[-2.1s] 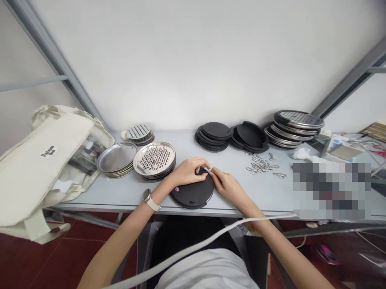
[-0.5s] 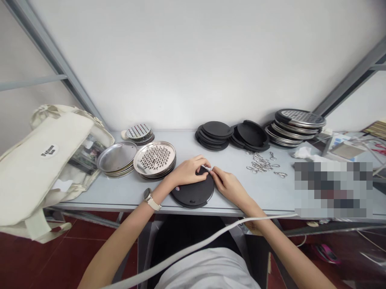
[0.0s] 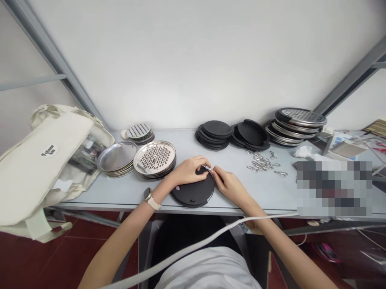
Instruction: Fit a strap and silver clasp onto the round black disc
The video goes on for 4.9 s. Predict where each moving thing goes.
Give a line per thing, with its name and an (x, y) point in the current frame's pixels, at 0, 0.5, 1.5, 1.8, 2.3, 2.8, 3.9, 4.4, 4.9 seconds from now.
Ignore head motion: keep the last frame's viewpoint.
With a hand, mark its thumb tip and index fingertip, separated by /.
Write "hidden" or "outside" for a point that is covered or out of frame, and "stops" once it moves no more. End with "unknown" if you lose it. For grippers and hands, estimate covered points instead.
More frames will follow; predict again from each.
right hand: (213, 172)/(213, 178) (213, 173)/(213, 178) (213, 172)/(211, 177) (212, 172)/(210, 176) (211, 171)/(208, 175) (215, 169)/(214, 175) (211, 170)/(208, 172) (211, 170)/(210, 172) (215, 167)/(213, 172)

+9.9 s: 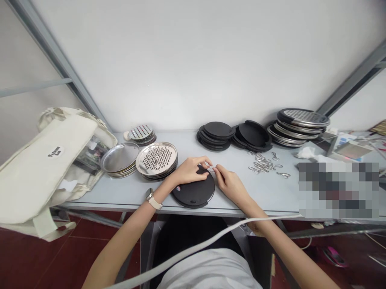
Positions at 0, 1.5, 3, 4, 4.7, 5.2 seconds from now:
left hand: (207, 174)/(212, 167) (206, 174)/(211, 168) (207, 176)/(211, 170) (206, 176)/(212, 169) (207, 179)/(202, 177) (207, 181)/(203, 178)
right hand: (215, 171)/(214, 176) (212, 174)/(213, 177) (213, 175)/(212, 179) (213, 175)/(216, 180) (213, 175)/(215, 182) (212, 179)/(217, 186)

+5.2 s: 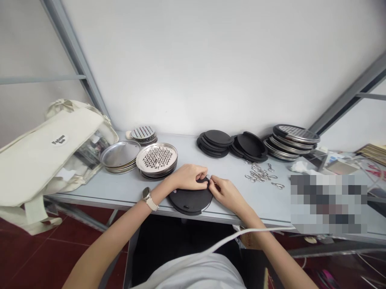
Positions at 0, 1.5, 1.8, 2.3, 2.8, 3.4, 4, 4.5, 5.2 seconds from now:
left hand: (205, 184)/(201, 180) (204, 183)/(209, 173) (204, 184)/(210, 175) (205, 185)/(208, 178) (205, 185)/(205, 179) (204, 185)/(206, 178) (206, 184)/(204, 180) stops

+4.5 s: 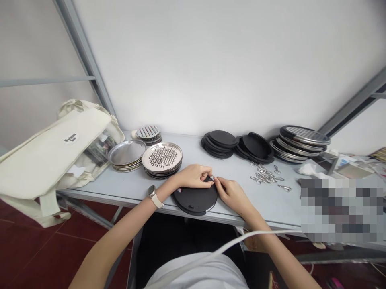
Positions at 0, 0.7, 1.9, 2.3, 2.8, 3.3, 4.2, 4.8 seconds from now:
right hand: (215, 180)/(215, 190) (215, 180)/(215, 190) (215, 180)/(216, 190) (215, 180)/(216, 189) (215, 180)/(218, 190) (222, 175)/(226, 186) (215, 181)/(214, 188) (216, 180)/(215, 188)

